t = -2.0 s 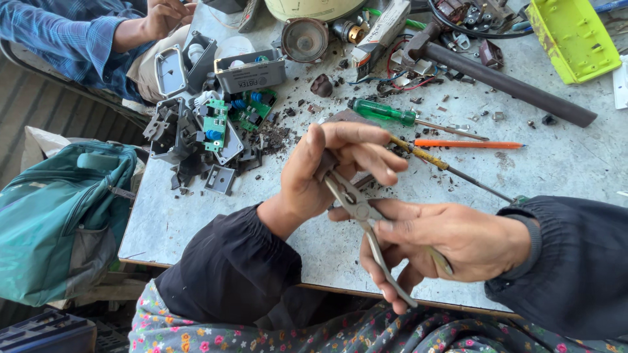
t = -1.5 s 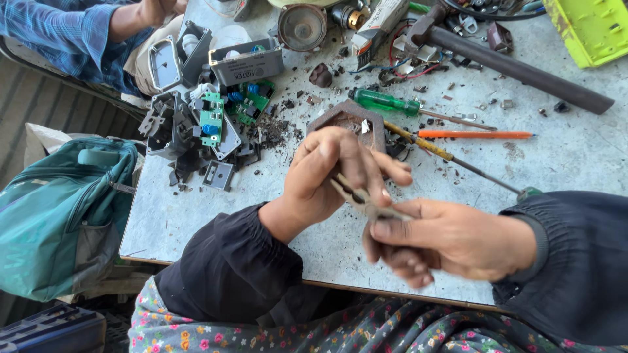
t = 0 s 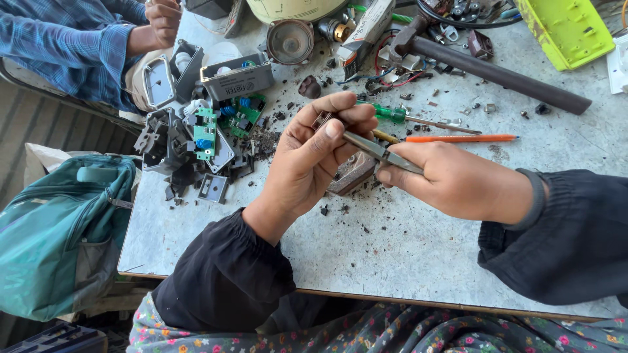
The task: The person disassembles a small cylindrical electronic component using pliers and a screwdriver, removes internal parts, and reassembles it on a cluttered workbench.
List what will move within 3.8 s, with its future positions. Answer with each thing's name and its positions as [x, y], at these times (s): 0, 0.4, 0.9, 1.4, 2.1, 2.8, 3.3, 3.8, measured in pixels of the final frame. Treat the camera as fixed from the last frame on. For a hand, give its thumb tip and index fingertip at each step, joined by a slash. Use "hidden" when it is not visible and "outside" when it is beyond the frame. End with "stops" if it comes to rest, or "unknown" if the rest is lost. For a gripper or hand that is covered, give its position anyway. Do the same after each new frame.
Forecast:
metal needle-nose pliers: [388, 157] [392, 140] [392, 133] [389, 139] [389, 142] [394, 137] [400, 127] [401, 116]
brown cylindrical socket housing: [327, 122] [333, 108] [334, 117] [331, 123] [333, 116] [335, 111] [335, 115] [335, 105]
left hand: [336, 120]/[352, 90] [330, 119]/[342, 77] [343, 121]/[337, 107] [348, 122]/[341, 111] [332, 107]/[333, 101] [344, 127]/[347, 84] [320, 108]/[337, 102] [310, 99]/[335, 74]
right hand: [377, 177]/[399, 180] [385, 163]/[395, 166] [401, 147]/[408, 127] [392, 153]/[401, 135] [388, 159]/[399, 142] [387, 158]/[398, 149] [408, 142]/[416, 122] [398, 143]/[397, 124]

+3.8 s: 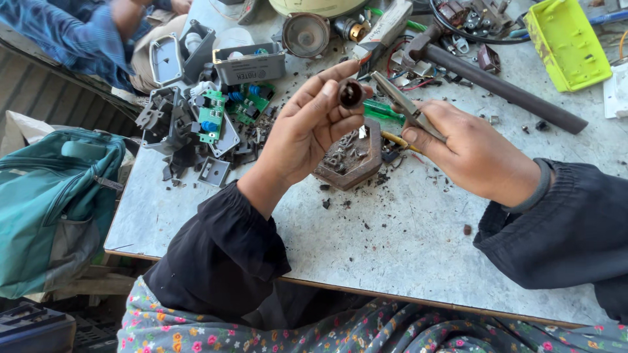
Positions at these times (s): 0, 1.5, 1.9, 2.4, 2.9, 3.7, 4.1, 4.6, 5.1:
metal needle-nose pliers: [412, 113] [391, 142] [399, 147] [413, 129] [417, 118] [410, 130] [408, 133] [404, 132] [408, 127]
brown cylindrical socket housing: [350, 94] [360, 98] [354, 113] [355, 111] [356, 107] [355, 107] [354, 114] [357, 102] [352, 105]
left hand: [326, 85]/[353, 64] [341, 99]/[363, 72] [346, 118]/[363, 97] [362, 125]/[361, 100] [364, 121]/[361, 98] [365, 121]/[369, 89] [368, 126]/[353, 110] [354, 107]/[360, 88] [356, 104]/[363, 92]
right hand: [408, 138]/[407, 121] [398, 162]/[388, 176] [399, 172]/[400, 187] [423, 151]/[425, 124] [432, 133]/[434, 111] [410, 145]/[415, 129] [409, 147]/[413, 130] [405, 147]/[410, 133] [408, 145]/[414, 129]

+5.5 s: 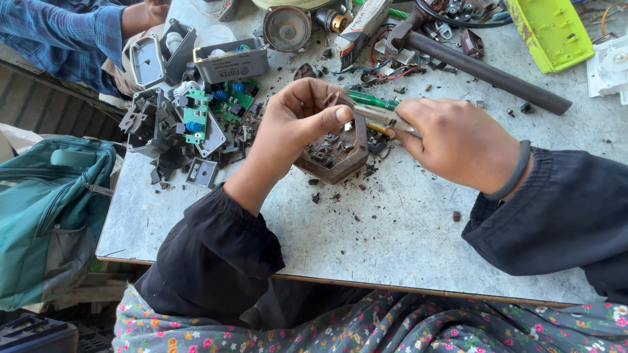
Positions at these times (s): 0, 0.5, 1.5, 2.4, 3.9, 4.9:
metal needle-nose pliers: [392, 121] [395, 119] [392, 116] [387, 128] [395, 105] [379, 102]
brown cylindrical socket housing: [339, 102] [342, 101] [341, 100] [331, 105] [341, 99] [361, 119]
left hand: [346, 110]/[335, 102] [340, 107]/[346, 87] [346, 118]/[336, 96] [349, 104]/[328, 123] [341, 119]/[337, 82] [360, 138]/[356, 105]
right hand: [396, 136]/[402, 118] [403, 138]/[402, 115] [398, 133]/[404, 118] [394, 143]/[395, 126] [408, 119]/[405, 90] [383, 135]/[384, 119]

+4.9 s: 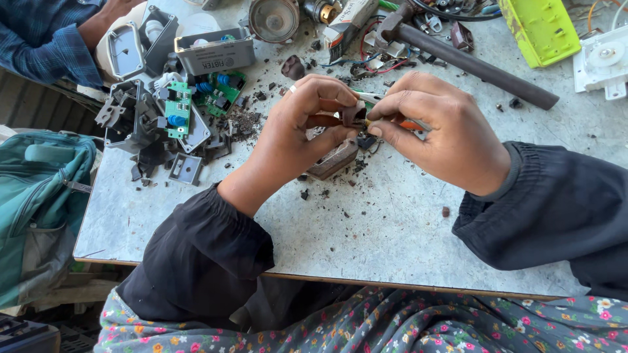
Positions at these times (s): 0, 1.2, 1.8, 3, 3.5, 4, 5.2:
brown cylindrical socket housing: [353, 115] [363, 118] [367, 112] [364, 118] stops
left hand: [352, 134]/[348, 100] [357, 138]/[353, 97] [345, 120]/[351, 106] [350, 124]/[346, 114] stops
right hand: [376, 131]/[377, 115] [376, 130]/[380, 125] [386, 116]/[377, 120] [383, 121]/[374, 117] [383, 113]/[372, 118] [381, 120]/[373, 116] [381, 113]/[371, 114]

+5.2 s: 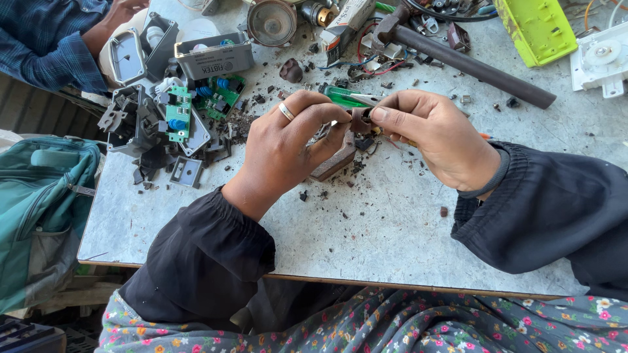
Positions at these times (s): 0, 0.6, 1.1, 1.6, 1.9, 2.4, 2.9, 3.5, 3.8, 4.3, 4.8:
brown cylindrical socket housing: [360, 120] [360, 120] [359, 121] [357, 117] [352, 115] [357, 119] [358, 121] [357, 120] [358, 121] [358, 121] [347, 116]
left hand: [346, 126]/[342, 116] [347, 125]/[342, 116] [347, 126]/[342, 115] [342, 125]/[339, 114] [336, 122]/[333, 109] [342, 126]/[337, 113] [343, 126]/[338, 116] [344, 128]/[338, 117] [345, 128]/[339, 118] [344, 129]/[339, 116] [333, 121]/[329, 107]
right hand: [379, 114]/[369, 116] [380, 120]/[371, 118] [378, 114]/[367, 119] [371, 126]/[373, 119] [371, 123]/[371, 115] [376, 119]/[373, 123] [376, 123]/[373, 123] [376, 118]/[370, 120] stops

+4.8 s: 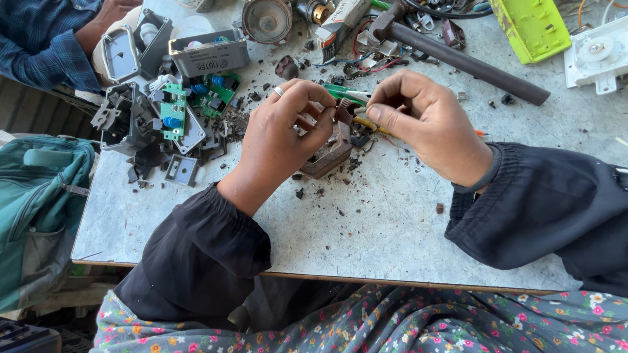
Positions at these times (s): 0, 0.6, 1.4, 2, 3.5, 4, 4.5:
brown cylindrical socket housing: [344, 112] [365, 201] stops
left hand: [330, 117]/[326, 102] [340, 123]/[341, 109] [342, 124]/[352, 112] [340, 130]/[353, 111] outside unknown
right hand: [374, 113]/[373, 107] [370, 115]/[366, 104] [369, 120]/[361, 118] [362, 121]/[365, 116] [362, 125]/[361, 104] [350, 145]/[350, 135] [355, 230]/[365, 203]

